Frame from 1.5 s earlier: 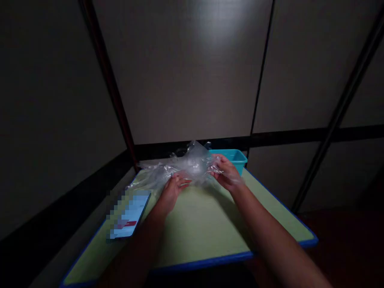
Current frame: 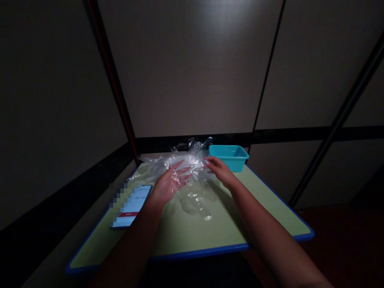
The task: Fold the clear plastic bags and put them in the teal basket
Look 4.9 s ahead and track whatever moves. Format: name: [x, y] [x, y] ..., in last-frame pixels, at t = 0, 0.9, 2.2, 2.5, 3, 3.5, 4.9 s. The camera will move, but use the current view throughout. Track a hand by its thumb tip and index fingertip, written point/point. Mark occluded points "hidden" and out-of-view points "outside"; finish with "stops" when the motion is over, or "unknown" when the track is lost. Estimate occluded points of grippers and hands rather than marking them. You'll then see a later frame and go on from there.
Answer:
clear plastic bag: [193, 182] [197, 183] [187, 204] [190, 218] [201, 218] [197, 213] [207, 220]
left hand: [174, 165]/[183, 161] [177, 170]/[176, 173] [153, 163]/[157, 167] [167, 165]/[172, 170] [210, 239]/[206, 210] [201, 240]/[196, 210] [214, 211]/[207, 191]
right hand: [206, 164]/[205, 160] [212, 156]/[212, 163] [216, 200]/[211, 197] [216, 213]/[214, 205] [199, 201]/[196, 190] [192, 186]/[189, 173] [217, 222]/[214, 187]

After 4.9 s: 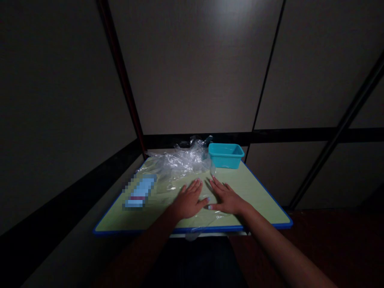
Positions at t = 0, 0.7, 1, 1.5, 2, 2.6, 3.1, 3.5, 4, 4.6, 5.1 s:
clear plastic bag: [201, 206] [195, 206] [195, 206] [196, 207] [194, 206] [193, 205] [194, 206] [193, 204] stops
left hand: [206, 199]/[202, 183] [190, 190]/[186, 182] [211, 196]/[205, 182] [212, 205]/[206, 189] [191, 205]/[188, 190] [222, 213]/[210, 191] [199, 224]/[194, 199] [187, 212]/[183, 195] [204, 213]/[198, 191] [188, 220]/[185, 194] [212, 201]/[205, 183]

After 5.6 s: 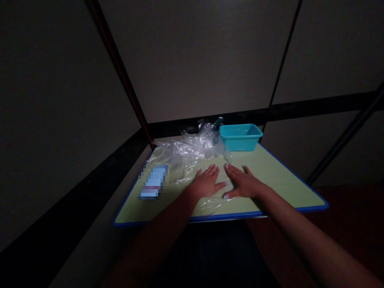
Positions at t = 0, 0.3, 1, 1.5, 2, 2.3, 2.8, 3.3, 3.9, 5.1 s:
left hand: [227, 184]/[220, 169] [206, 177]/[202, 167] [192, 155]/[194, 157] [193, 165]/[191, 163] [192, 163]/[192, 165] [191, 165]/[189, 163] [191, 161]/[191, 163] [192, 161]/[193, 163] [197, 174]/[196, 176] [212, 178]/[207, 167]
right hand: [224, 197]/[223, 166] [224, 198]/[222, 166] [222, 164]/[219, 162] [227, 171]/[226, 168] [225, 160]/[225, 164] [223, 163]/[223, 165] [219, 171]/[216, 172] [219, 171]/[215, 172] [224, 167]/[216, 163] [216, 185]/[209, 168]

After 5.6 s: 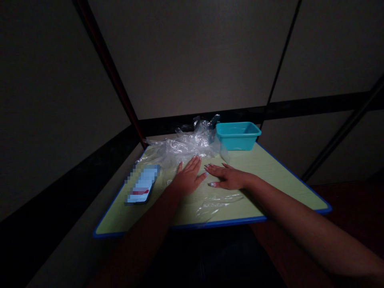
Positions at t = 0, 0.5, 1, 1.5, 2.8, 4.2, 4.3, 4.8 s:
clear plastic bag: [204, 192] [204, 191] [204, 191] [206, 191] [207, 184] [204, 186] stops
left hand: [206, 173]/[202, 159] [201, 177]/[194, 165] [194, 167]/[191, 155] [194, 165]/[192, 155] [204, 187]/[201, 187] [241, 201]/[232, 180] [235, 201]/[225, 181] [203, 203]/[191, 186]

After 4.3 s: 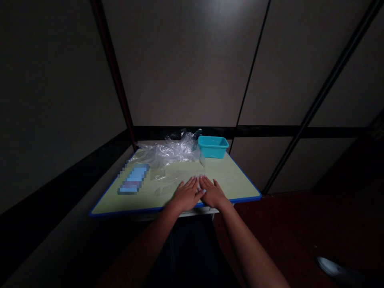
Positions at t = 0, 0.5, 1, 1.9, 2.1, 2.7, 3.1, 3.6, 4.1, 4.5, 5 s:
left hand: [203, 191]/[199, 179] [181, 193]/[174, 182] [182, 194]/[180, 184] [193, 187]/[190, 178] [188, 189]/[183, 180] [173, 190]/[173, 179] [174, 191]/[175, 182] [176, 194]/[180, 182] [176, 194]/[178, 183] [184, 168]/[184, 163] [169, 164]/[168, 165]
right hand: [199, 190]/[199, 178] [197, 188]/[200, 177] [198, 188]/[200, 177] [191, 189]/[190, 178] [191, 189]/[190, 178] [190, 188]/[187, 173] [183, 186]/[177, 170] [187, 174]/[184, 164] [186, 173]/[184, 165] [190, 164]/[186, 161] [193, 170]/[192, 170]

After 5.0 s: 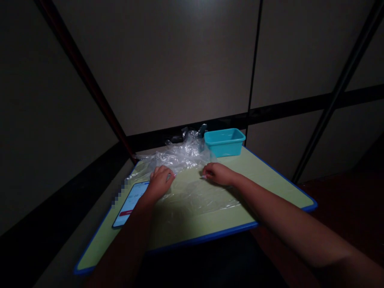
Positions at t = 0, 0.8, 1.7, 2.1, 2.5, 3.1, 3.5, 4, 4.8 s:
left hand: [174, 175]/[173, 176] [173, 175]/[172, 175] [180, 187]/[175, 182] [178, 180]/[172, 184] [179, 180]/[177, 180] [176, 180]/[173, 184] stops
right hand: [206, 177]/[204, 177] [206, 178]/[207, 177] [207, 180]/[206, 172] [209, 178]/[210, 176] [208, 178]/[211, 172] [211, 172]/[214, 171] [213, 171]/[213, 171] [216, 177]/[218, 174] [220, 173]/[219, 172]

